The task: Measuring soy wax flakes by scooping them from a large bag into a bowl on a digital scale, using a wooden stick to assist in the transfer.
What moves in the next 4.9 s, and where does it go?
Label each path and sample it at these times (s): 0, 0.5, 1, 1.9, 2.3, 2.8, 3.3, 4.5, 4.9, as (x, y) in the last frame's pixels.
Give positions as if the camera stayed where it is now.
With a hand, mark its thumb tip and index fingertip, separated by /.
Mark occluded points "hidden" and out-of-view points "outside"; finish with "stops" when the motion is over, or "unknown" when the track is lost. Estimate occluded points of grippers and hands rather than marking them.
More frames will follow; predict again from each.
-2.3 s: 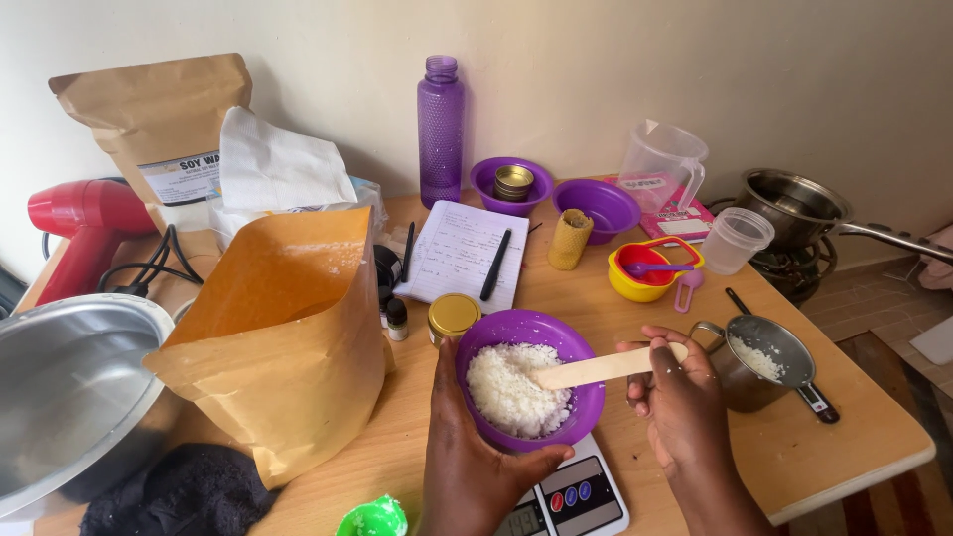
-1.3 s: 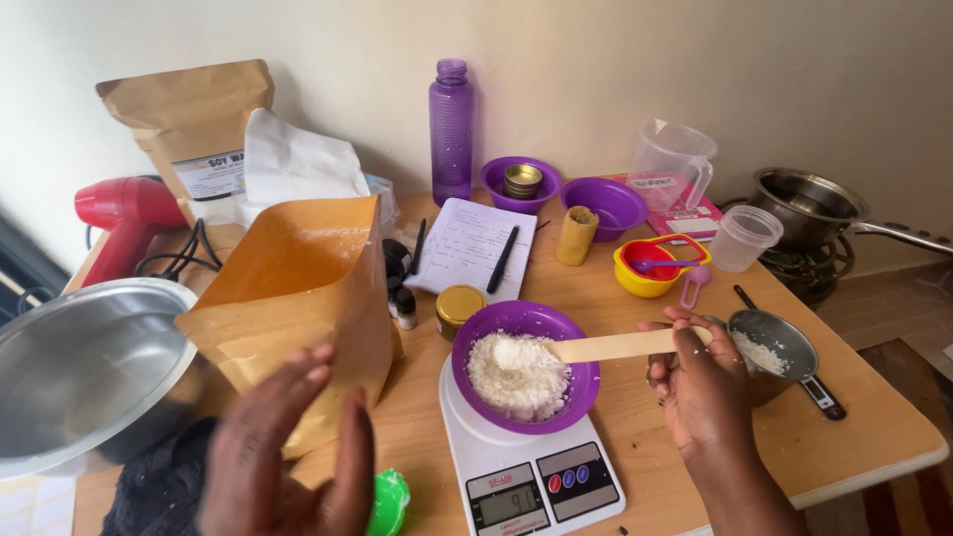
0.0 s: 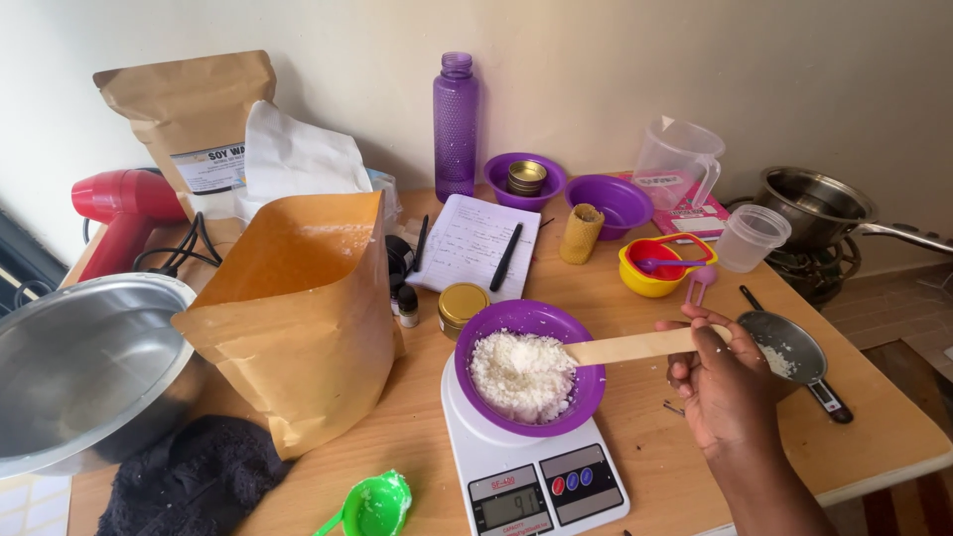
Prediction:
flat wooden stick: (643, 345) (640, 346) (641, 345) (632, 349) (635, 350) (638, 352) (643, 295) (444, 178) (387, 192)
open brown paper pouch: (298, 319) (298, 319) (298, 319) (307, 305) (320, 312) (333, 319) (336, 316) (358, 317) (352, 315)
right hand: (695, 322)/(688, 310) (689, 324)/(683, 311) (690, 324)/(685, 310) (677, 332)/(672, 317) (683, 332)/(679, 320) (687, 333)/(681, 316) (706, 264)/(699, 252) (496, 108)/(484, 93) (416, 121)/(426, 134)

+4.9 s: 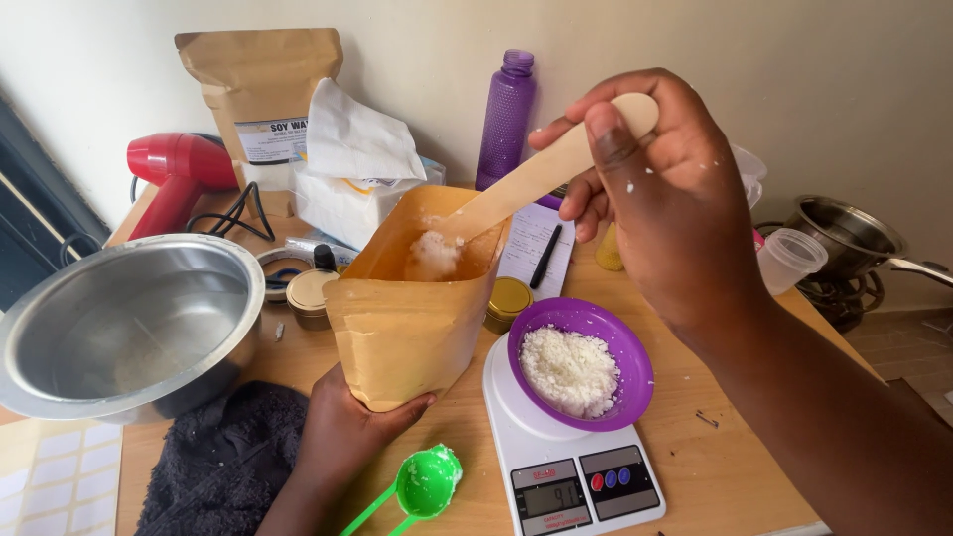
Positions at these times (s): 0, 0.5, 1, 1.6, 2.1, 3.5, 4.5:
flat wooden stick: (539, 176) (569, 184) (633, 201) (718, 314) (688, 307) (702, 321) (711, 338)
open brown paper pouch: (414, 298) (411, 300) (407, 299) (380, 296) (365, 300) (376, 300) (381, 295)
right hand: (597, 108)/(583, 123) (662, 132)/(641, 150) (745, 202)/(736, 194) (791, 292)/(768, 291) (736, 278)/(714, 286) (756, 294)/(743, 289) (771, 304)/(753, 307)

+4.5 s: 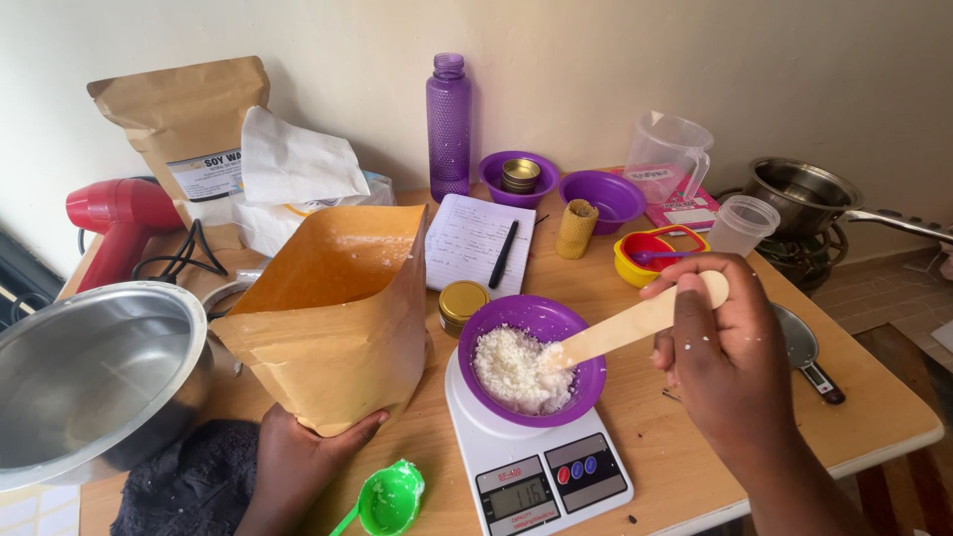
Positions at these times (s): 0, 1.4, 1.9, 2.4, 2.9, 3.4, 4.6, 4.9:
flat wooden stick: (633, 323) (611, 309) (624, 306) (631, 315) (622, 323) (620, 330) (635, 338) (636, 339)
right hand: (684, 283)/(667, 287) (631, 270)/(614, 264) (661, 259)/(641, 263) (679, 274)/(662, 271) (672, 288)/(658, 283) (675, 302)/(663, 295) (706, 325)/(701, 318) (707, 326)/(703, 319)

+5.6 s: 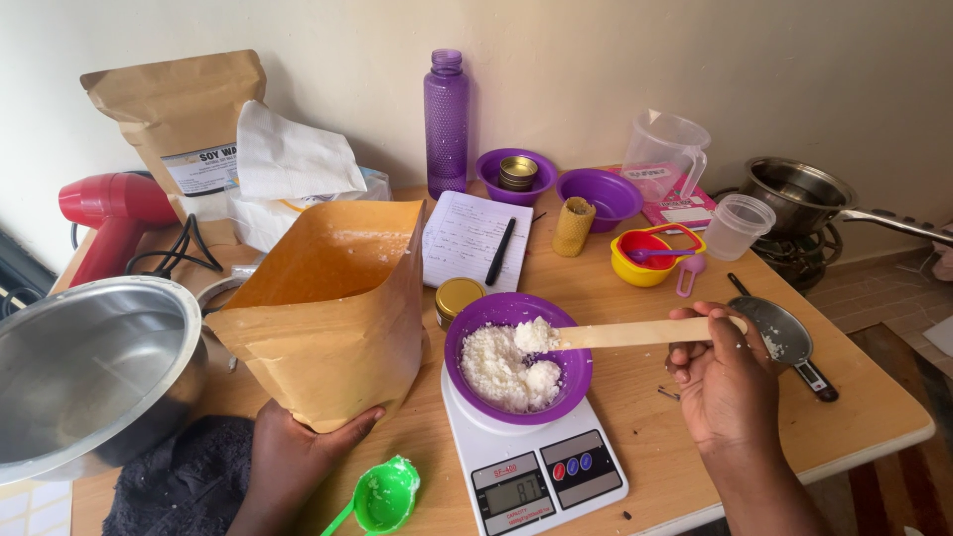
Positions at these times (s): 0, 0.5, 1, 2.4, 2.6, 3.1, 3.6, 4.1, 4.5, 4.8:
flat wooden stick: (637, 333) (634, 338) (634, 342) (523, 179) (480, 187) (447, 194) (429, 247) (473, 255) (497, 249) (512, 244)
open brown paper pouch: (326, 314) (326, 314) (326, 315) (333, 311) (335, 312) (337, 311) (339, 312) stops
right hand: (711, 318)/(703, 312) (703, 322)/(695, 316) (701, 326)/(694, 320) (622, 131)/(609, 130) (583, 129)/(567, 124) (510, 124)/(482, 131) (460, 221)/(459, 234) (529, 227)/(528, 240) (561, 215)/(559, 229) (579, 203)/(583, 210)

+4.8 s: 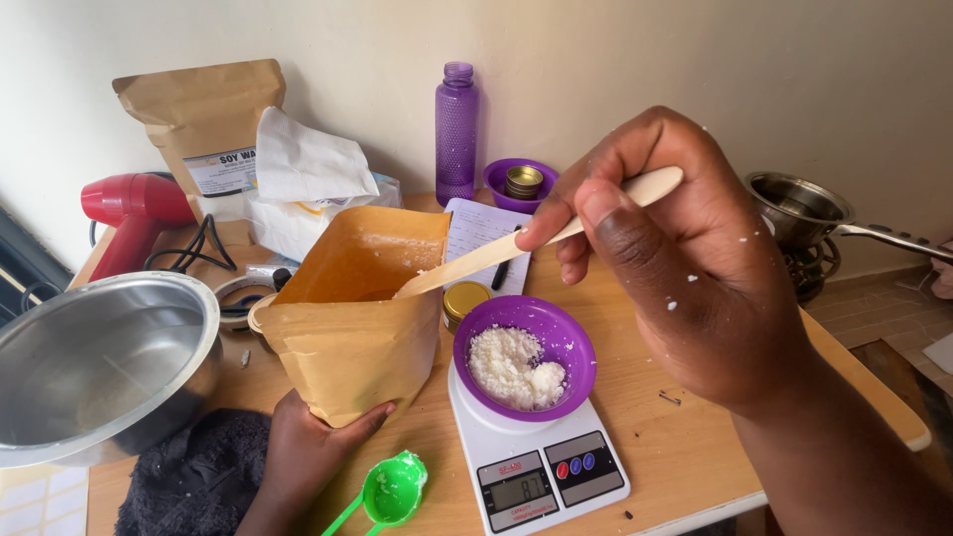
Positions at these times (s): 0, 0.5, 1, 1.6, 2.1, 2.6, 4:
flat wooden stick: (533, 237) (556, 235) (570, 224) (530, 201) (539, 230) (585, 283) (577, 290)
open brown paper pouch: (359, 313) (362, 312) (362, 312) (352, 311) (350, 311) (346, 316) (338, 314)
right hand: (595, 200)/(597, 208) (635, 189)/(635, 194) (660, 173)/(654, 182) (673, 151)/(626, 162) (638, 233)/(622, 241) (663, 254)/(654, 264) (652, 258)/(635, 274)

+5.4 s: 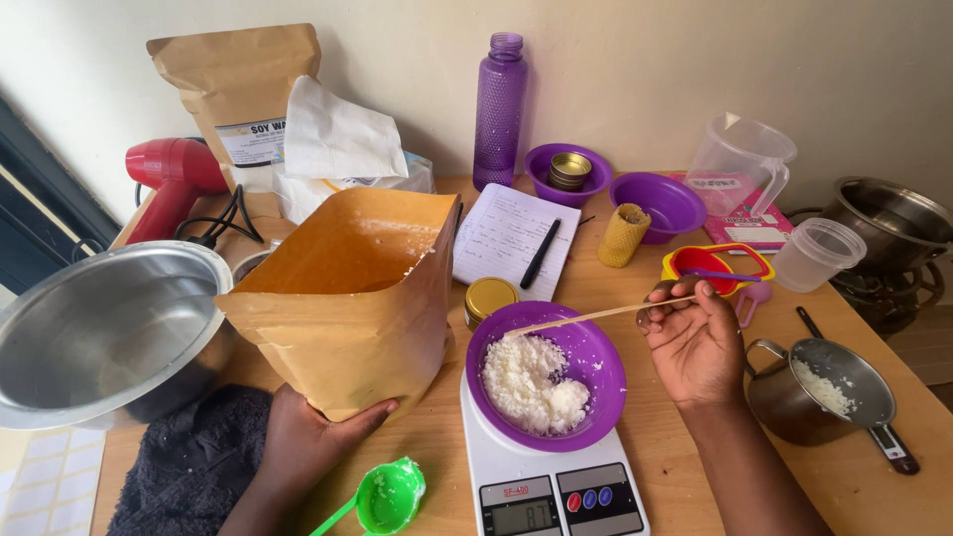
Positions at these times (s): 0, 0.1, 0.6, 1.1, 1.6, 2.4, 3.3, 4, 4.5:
flat wooden stick: (602, 314) (598, 318) (601, 323) (605, 324) (600, 327) (606, 334) (596, 360) (639, 387) (596, 379)
right hand: (701, 285)/(682, 295) (695, 289)/(676, 298) (690, 292)/(674, 302) (691, 292)/(677, 302) (681, 303)/(664, 313) (698, 306)/(675, 305) (675, 340)/(635, 312) (691, 360)/(674, 355) (635, 357)/(635, 365)

